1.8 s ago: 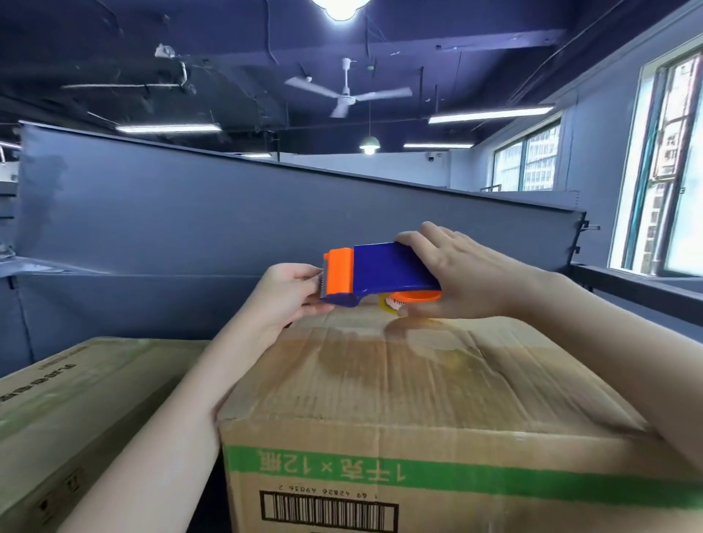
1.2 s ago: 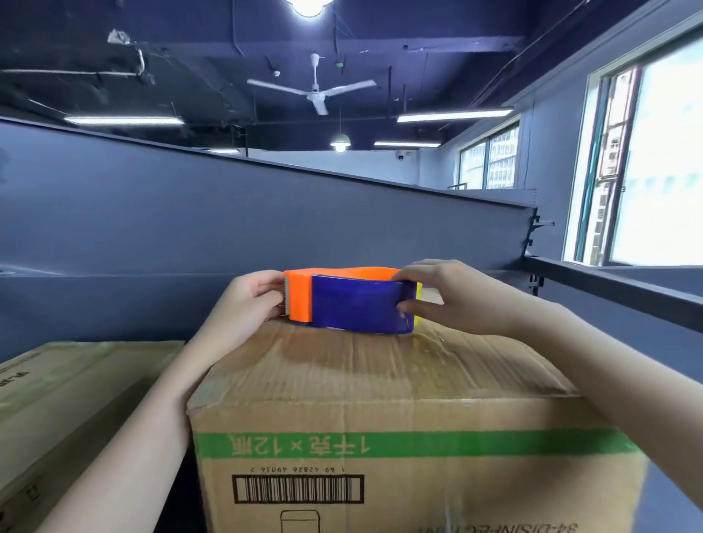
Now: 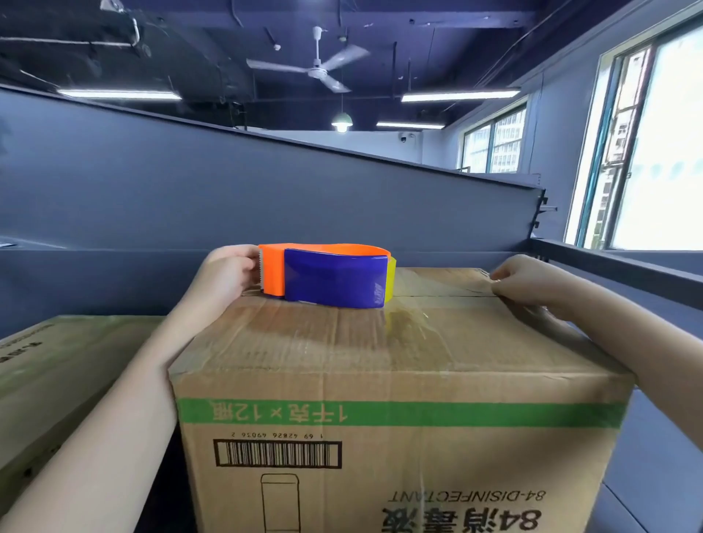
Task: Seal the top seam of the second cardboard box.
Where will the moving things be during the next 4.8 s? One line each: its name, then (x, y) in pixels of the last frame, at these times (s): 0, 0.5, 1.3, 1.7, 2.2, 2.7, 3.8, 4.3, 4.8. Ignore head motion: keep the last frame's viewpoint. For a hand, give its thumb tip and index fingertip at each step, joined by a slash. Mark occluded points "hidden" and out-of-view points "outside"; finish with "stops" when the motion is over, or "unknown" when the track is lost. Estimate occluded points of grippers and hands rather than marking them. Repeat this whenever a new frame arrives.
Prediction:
blue and orange tape dispenser: (328, 275) (283, 271) (253, 270) (244, 276) (241, 272) (248, 248) (317, 252) (320, 264) (300, 268)
left hand: (246, 271)/(273, 259) (208, 266)/(232, 259) (176, 265)/(197, 259) (166, 267)/(196, 266) (173, 263)/(190, 260) (185, 242)/(195, 246) (146, 270)/(147, 271) (155, 305)/(140, 316) (150, 325)/(152, 333)
right hand: (504, 289)/(501, 293) (441, 283)/(439, 287) (406, 280)/(411, 287) (272, 195)/(292, 216) (218, 269)/(243, 252) (199, 248)/(275, 245) (274, 219)/(319, 231) (279, 233)/(304, 240) (243, 228)/(275, 241)

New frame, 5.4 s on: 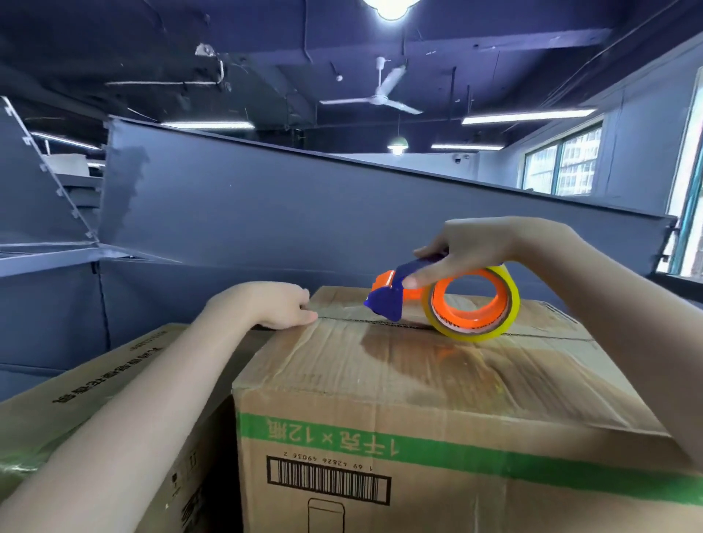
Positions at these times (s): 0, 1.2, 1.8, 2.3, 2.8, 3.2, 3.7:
blue and orange tape dispenser: (445, 295) (556, 287) (558, 294) (544, 294) (649, 322) (654, 330) outside
left hand: (315, 305)/(308, 297) (395, 334)/(360, 305) (508, 354)/(438, 308) (449, 345)/(415, 305) (482, 342)/(412, 319) (629, 364)/(538, 321) (644, 380)/(544, 313)
right hand: (396, 280)/(430, 282) (551, 255)/(500, 249) (537, 255)/(485, 251) (537, 258)/(485, 255) (626, 283)/(570, 271) (644, 290)/(581, 274) (698, 319)/(629, 296)

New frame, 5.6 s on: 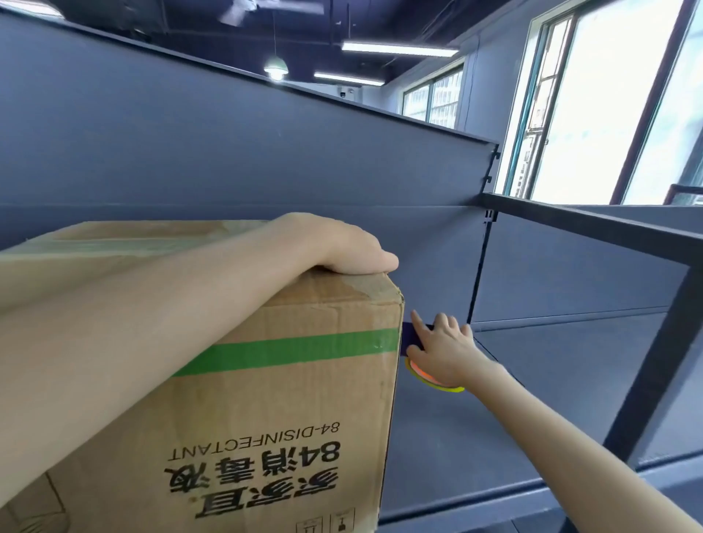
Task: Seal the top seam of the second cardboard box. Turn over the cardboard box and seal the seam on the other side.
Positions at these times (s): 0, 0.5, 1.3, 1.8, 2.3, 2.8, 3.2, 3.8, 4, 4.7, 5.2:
blue and orange tape dispenser: (426, 354) (430, 403) (426, 430) stops
cardboard box with green stripe: (214, 379) (214, 379) (214, 379) (214, 379) (214, 379) (214, 379) (214, 379) (237, 402) (238, 396) (227, 401) (74, 365)
right hand: (407, 342)/(412, 306) (402, 410)/(406, 390) (409, 353)/(407, 363) (304, 237)/(308, 249) (233, 256)/(251, 236) (210, 265)/(226, 255) outside/(51, 277) (200, 255)/(257, 164) (194, 239)/(236, 172) (241, 220)/(259, 225) outside/(218, 14)

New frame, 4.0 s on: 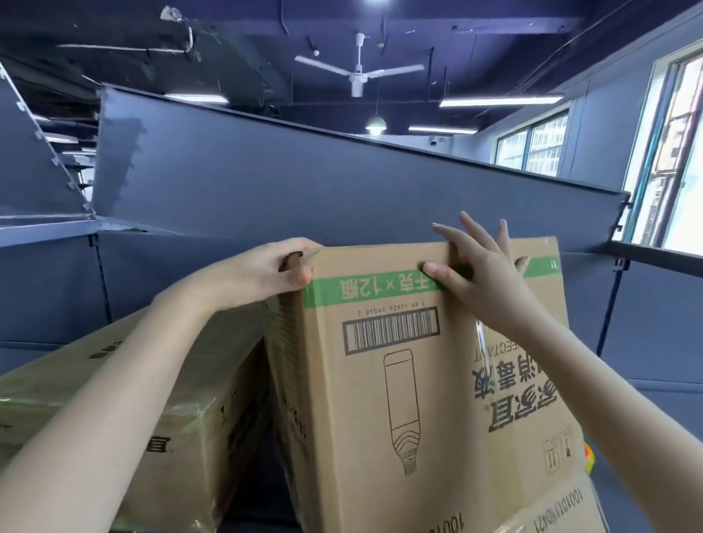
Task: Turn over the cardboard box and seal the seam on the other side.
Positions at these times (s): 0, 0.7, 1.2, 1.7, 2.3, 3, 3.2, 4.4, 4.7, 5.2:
blue and orange tape dispenser: (589, 457) (589, 457) (589, 457) (589, 457) (589, 457) (589, 457) (589, 457) (589, 457) (589, 457) (565, 422)
cardboard box with green stripe: (417, 385) (412, 386) (368, 333) (383, 367) (419, 383) (404, 384) (412, 377) (436, 387) stops
left hand: (316, 267)/(346, 259) (354, 275)/(356, 272) (393, 114)/(357, 152) (496, 232)/(430, 252) (517, 318)/(451, 278) (470, 337)/(421, 295) (455, 328)/(417, 292) (596, 338)/(589, 318) (667, 416)/(673, 398) (566, 475)/(545, 436)
right hand: (425, 265)/(429, 222) (462, 254)/(452, 259) (523, 121)/(480, 143) (510, 221)/(479, 224) (513, 303)/(487, 259) (492, 333)/(491, 295) (512, 334)/(500, 297) (559, 325)/(551, 295) (589, 360)/(579, 363) (521, 432)/(552, 440)

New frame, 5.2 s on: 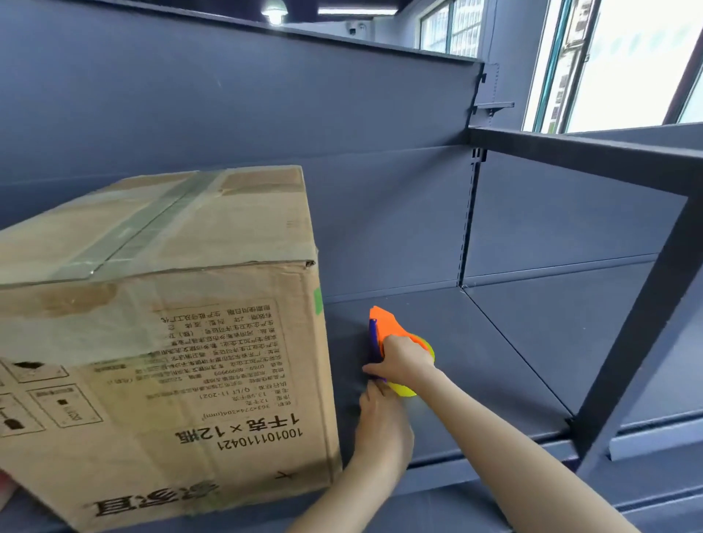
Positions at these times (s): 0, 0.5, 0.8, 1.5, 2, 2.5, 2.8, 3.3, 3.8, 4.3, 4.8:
blue and orange tape dispenser: (398, 347) (407, 308) (396, 168) outside outside outside outside outside outside outside outside
left hand: (391, 401)/(380, 364) (419, 390)/(418, 340) (381, 250)/(401, 214) outside outside outside outside outside outside outside outside
right hand: (361, 363)/(389, 365) (405, 315)/(421, 324) (396, 186)/(407, 214) outside outside outside unknown

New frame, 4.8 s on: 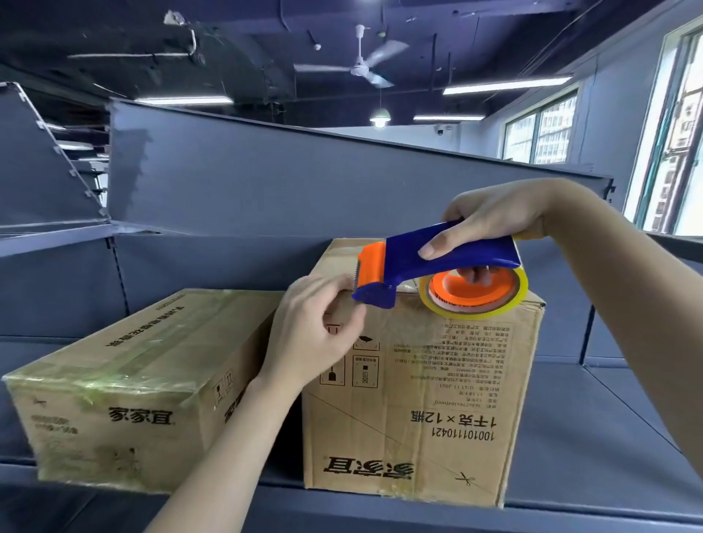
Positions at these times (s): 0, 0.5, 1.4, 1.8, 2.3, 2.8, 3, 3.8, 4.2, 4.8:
blue and orange tape dispenser: (443, 270) (429, 282) (498, 263) (522, 274) (512, 273) (578, 270) (584, 293) (641, 312) (624, 330) (596, 355)
cardboard box with green stripe: (415, 376) (415, 376) (415, 376) (415, 376) (415, 376) (385, 366) (400, 365) stops
left hand: (361, 297)/(362, 284) (373, 317)/(349, 296) (364, 323)/(335, 292) (466, 318)/(422, 272) (458, 324)/(413, 297) (419, 311)/(381, 279) (449, 319)/(407, 263) (518, 349)/(471, 295) (529, 328)/(489, 293) (511, 301)/(499, 289)
right hand: (422, 250)/(436, 265) (402, 254)/(383, 234) (514, 236)/(448, 213) (538, 246)/(477, 220) (530, 235)/(466, 218) (605, 241)/(527, 219) (607, 265)/(536, 242) (668, 290)/(618, 256) (641, 310)/(597, 275) (614, 338)/(569, 302)

